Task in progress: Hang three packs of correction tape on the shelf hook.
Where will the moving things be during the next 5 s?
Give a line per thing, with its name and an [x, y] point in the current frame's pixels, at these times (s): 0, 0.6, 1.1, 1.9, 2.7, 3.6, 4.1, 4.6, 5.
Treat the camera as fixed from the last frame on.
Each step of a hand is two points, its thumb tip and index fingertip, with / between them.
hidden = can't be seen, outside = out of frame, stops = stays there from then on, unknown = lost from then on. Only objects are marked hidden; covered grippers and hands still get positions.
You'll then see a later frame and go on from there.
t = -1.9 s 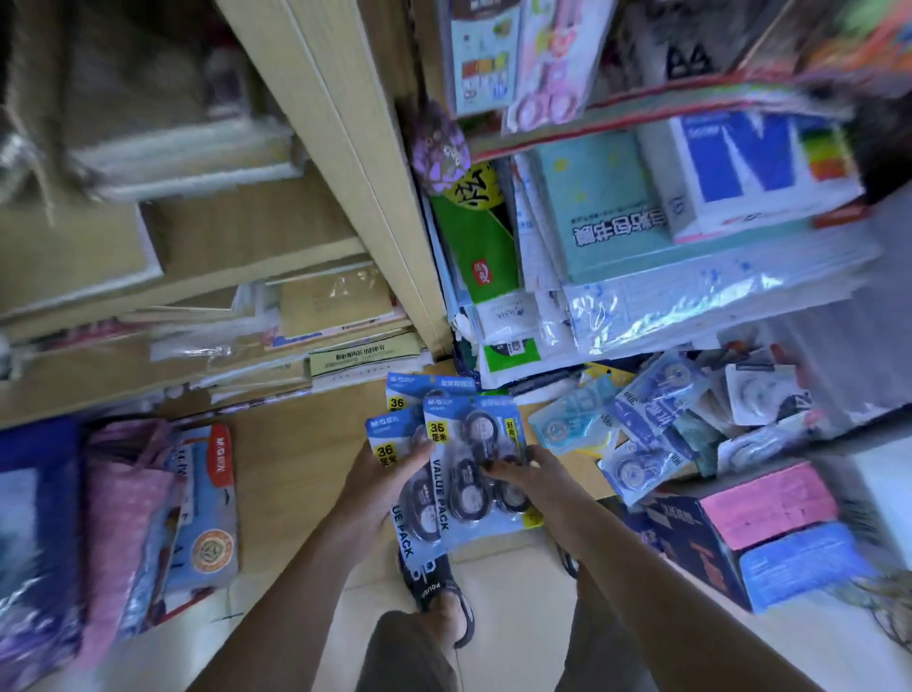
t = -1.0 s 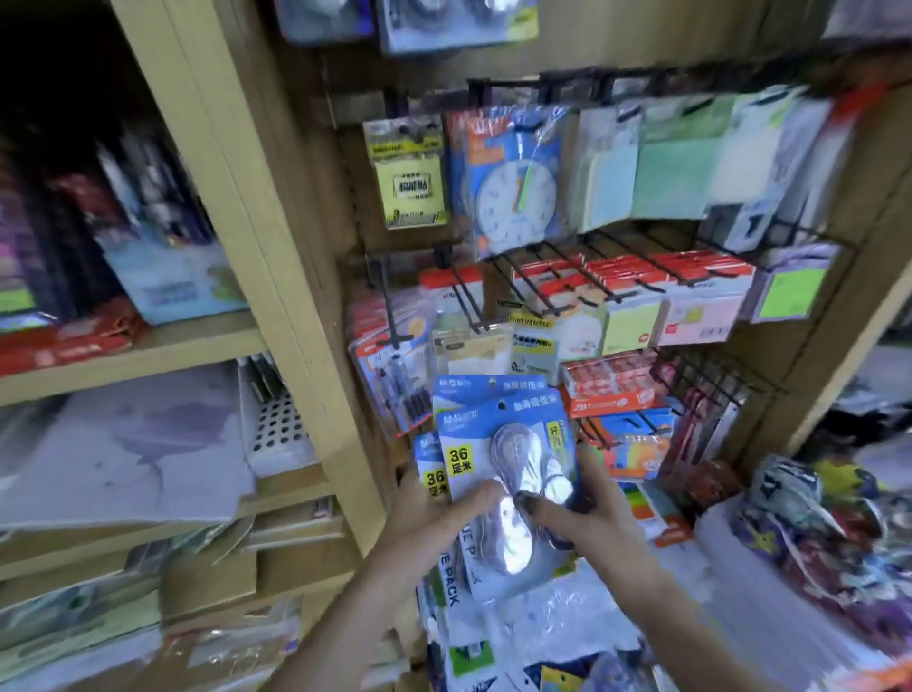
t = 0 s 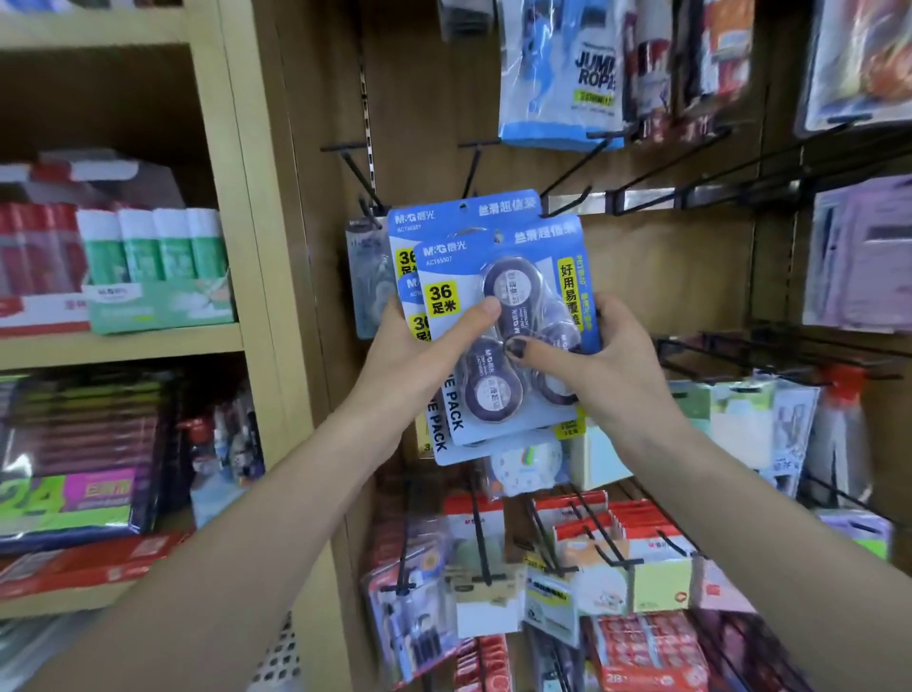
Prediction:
blue correction tape value pack: [509, 331] [509, 302] [506, 295] [523, 325] [530, 308] [495, 296] [494, 288] [489, 299] [494, 302]
blue correction tape value pack: [435, 378] [453, 380] [483, 384] [486, 411] [443, 292] [474, 204] [437, 221] [465, 217] [465, 217]
blue correction tape value pack: [453, 224] [465, 204] [452, 227] [469, 234] [469, 234] hidden hidden hidden hidden
left hand: [490, 306]/[471, 282] [504, 273]/[459, 265] [497, 248]/[412, 265] [495, 315]/[446, 320] [487, 325]/[443, 267] [450, 282]/[440, 227] [458, 270]/[425, 225] [472, 284]/[429, 246] [467, 320]/[419, 251]
right hand: [513, 350]/[545, 317] [512, 313]/[537, 289] [501, 298]/[504, 295] [521, 325]/[523, 322] [535, 325]/[541, 303] [498, 312]/[510, 282] [493, 303]/[496, 284] [485, 316]/[508, 287] [494, 326]/[523, 290]

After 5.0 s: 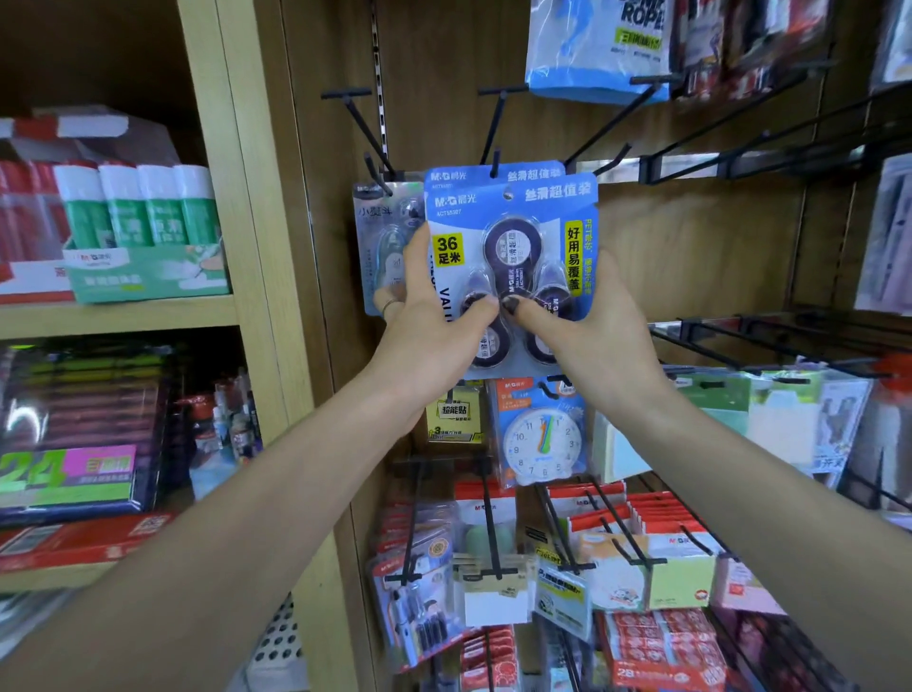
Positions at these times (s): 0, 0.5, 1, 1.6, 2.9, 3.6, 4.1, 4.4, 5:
blue correction tape value pack: [513, 275] [498, 235] [499, 244] [496, 249] hidden hidden hidden hidden hidden
left hand: [483, 295]/[431, 216] [468, 250]/[421, 175] [476, 251]/[436, 185] [463, 291]/[433, 209] outside outside outside outside outside
right hand: [513, 302]/[546, 262] [491, 251]/[527, 223] [492, 257]/[542, 221] [519, 300]/[577, 257] outside outside outside outside outside

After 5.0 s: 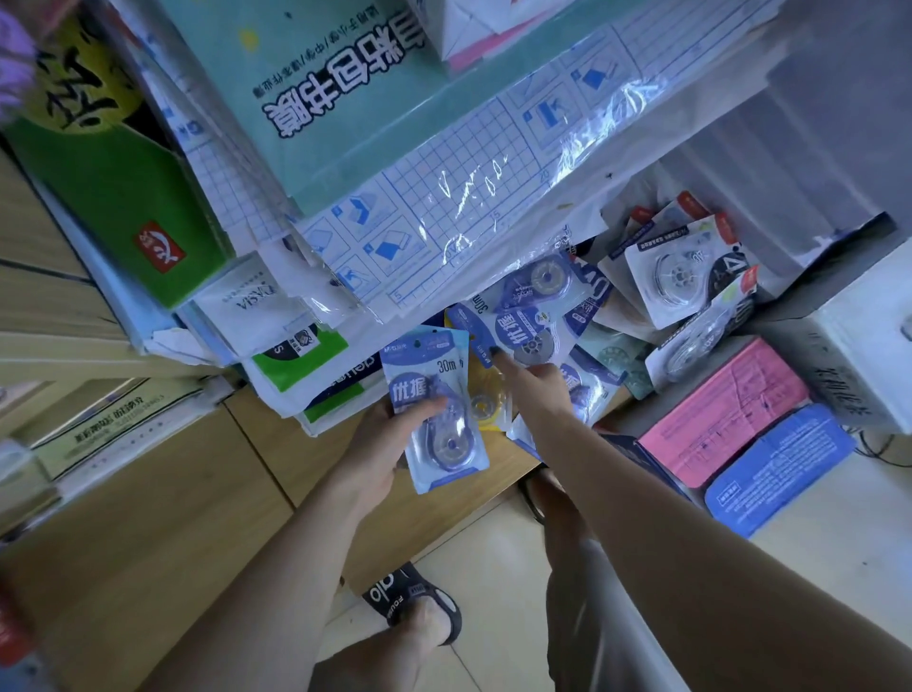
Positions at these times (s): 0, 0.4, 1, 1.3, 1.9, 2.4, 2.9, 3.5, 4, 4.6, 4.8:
yellow correction tape pack: [487, 399] [493, 392] [474, 374] [471, 374] [471, 367] [460, 403] hidden hidden hidden hidden hidden
teal correction tape pack: [459, 357] [477, 342] [453, 363] [449, 362] [450, 361] [421, 398] hidden hidden hidden hidden hidden
purple 30m correction tape pack: [435, 410] [455, 394] [427, 425] [427, 424] [425, 432] [356, 551] hidden hidden hidden hidden hidden
purple 30m correction tape pack: [530, 300] [530, 300] [530, 300] [540, 291] [540, 312] [711, 434] hidden hidden hidden hidden hidden
white 40m correction tape pack: [534, 342] [534, 342] [534, 342] [520, 353] [509, 349] [572, 438] hidden hidden hidden hidden hidden
left hand: [448, 401]/[445, 389] [468, 384]/[467, 368] [431, 414]/[440, 402] [429, 410]/[436, 404] [433, 416]/[430, 393] [378, 514]/[384, 466] unknown
right hand: [497, 350]/[511, 379] [493, 351]/[488, 366] [494, 367]/[474, 393] [516, 314]/[558, 347] [521, 338]/[544, 341] [625, 437]/[635, 439] unknown

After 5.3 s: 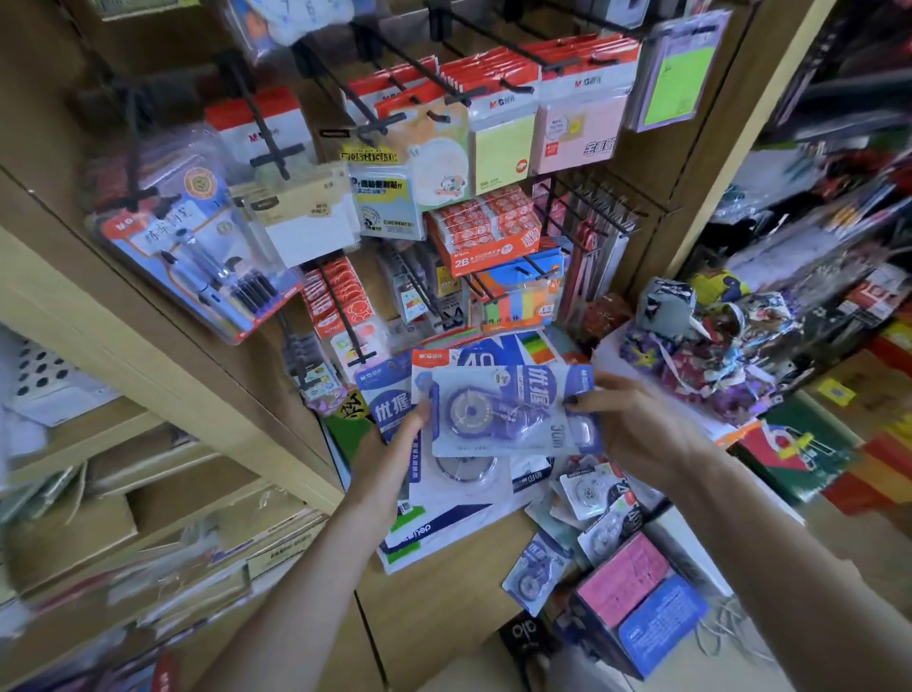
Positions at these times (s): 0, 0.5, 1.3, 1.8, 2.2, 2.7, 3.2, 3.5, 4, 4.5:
yellow correction tape pack: hidden hidden hidden hidden hidden [501, 525] [487, 532] [488, 522] [475, 418] [468, 269]
teal correction tape pack: hidden hidden hidden hidden hidden [495, 529] [481, 532] [482, 522] [465, 423] [454, 281]
purple 30m correction tape pack: [389, 401] [439, 439] [474, 486] [486, 545] [489, 541] [478, 552] [464, 562] [463, 557] [433, 481] [399, 308]
purple 30m correction tape pack: [510, 410] [527, 436] [562, 556] [565, 554] [573, 509] [522, 607] [516, 598] [511, 613] [568, 575] [540, 453]
white 40m correction tape pack: [462, 459] [500, 492] [519, 511] [570, 494] [588, 465] [560, 472] [560, 472] [560, 472] hidden hidden
purple 30m correction tape pack: [536, 572] [536, 572] [536, 572] [536, 572] [536, 572] [536, 572] [548, 554] [545, 566] [564, 451] [505, 262]
left hand: [435, 398]/[432, 405] [472, 442]/[467, 454] [505, 503]/[501, 504] [483, 526]/[482, 535] [487, 526]/[486, 523] [477, 537]/[477, 536] [462, 547]/[461, 542] [459, 538]/[457, 543] [426, 458]/[432, 453] [428, 318]/[426, 287]
right hand: [562, 410]/[553, 395] [565, 475]/[564, 435] [573, 512]/[562, 520] [571, 521]/[570, 532] [585, 483]/[586, 485] [539, 577]/[538, 587] [532, 569]/[533, 575] [530, 587]/[522, 579] [571, 517]/[566, 490] [550, 368]/[520, 336]

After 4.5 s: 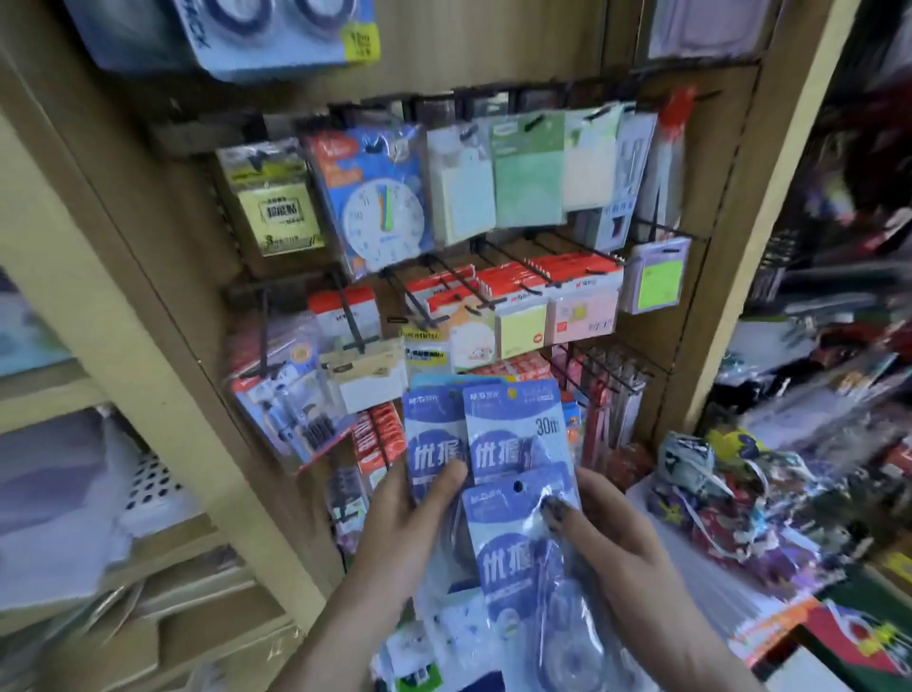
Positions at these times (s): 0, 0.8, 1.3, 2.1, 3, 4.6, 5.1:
yellow correction tape pack: [494, 445] outside outside outside outside outside outside
teal correction tape pack: [479, 427] outside outside outside hidden hidden outside
purple 30m correction tape pack: [436, 457] [420, 54] outside outside outside outside outside
purple 30m correction tape pack: [544, 592] [526, 238] [528, 75] [513, 36] [524, 17] outside [542, 63]
purple 30m correction tape pack: [516, 428] [516, 48] outside outside outside outside outside
left hand: [457, 466]/[457, 441] [434, 67]/[433, 18] outside outside outside outside/[403, 4] outside
right hand: [552, 515]/[528, 486] [544, 128]/[524, 150] outside/[545, 15] outside outside outside outside

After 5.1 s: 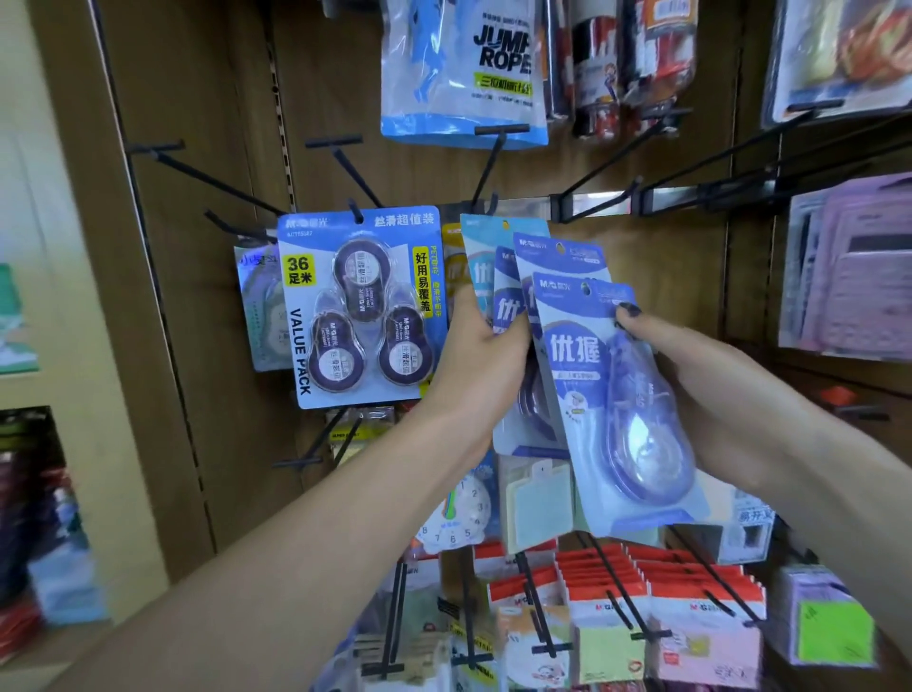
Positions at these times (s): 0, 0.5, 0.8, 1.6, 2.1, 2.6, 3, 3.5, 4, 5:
teal correction tape pack: [489, 250] [479, 248] [482, 231] [475, 215] [487, 224] [479, 232] [472, 238] [464, 257] hidden hidden
purple 30m correction tape pack: [513, 335] [503, 353] [493, 342] [480, 310] [486, 305] [480, 285] [475, 283] [493, 305] [465, 274] [480, 261]
purple 30m correction tape pack: [616, 404] [611, 433] [597, 434] [585, 400] [588, 375] [568, 325] [558, 326] [595, 367] [592, 423] [583, 381]
purple 30m correction tape pack: [561, 260] [558, 262] [554, 259] [543, 235] [533, 254] [517, 246] [512, 254] [534, 249] [530, 270] [545, 259]
left hand: [534, 306]/[522, 289] [527, 312]/[496, 259] [529, 304]/[488, 228] [516, 277]/[465, 212] [515, 294]/[450, 242] [526, 285]/[458, 259] [533, 294]/[493, 290] [521, 319]/[525, 322] [475, 270]/[483, 262] [519, 295]/[473, 254]
right hand: [618, 318]/[608, 349] [609, 314]/[570, 351] [607, 334]/[577, 357] [594, 300]/[562, 319] [576, 294]/[555, 324] [553, 270]/[547, 294] [546, 280]/[540, 304] [577, 305]/[553, 337] [586, 329]/[565, 358] [586, 309]/[564, 329]

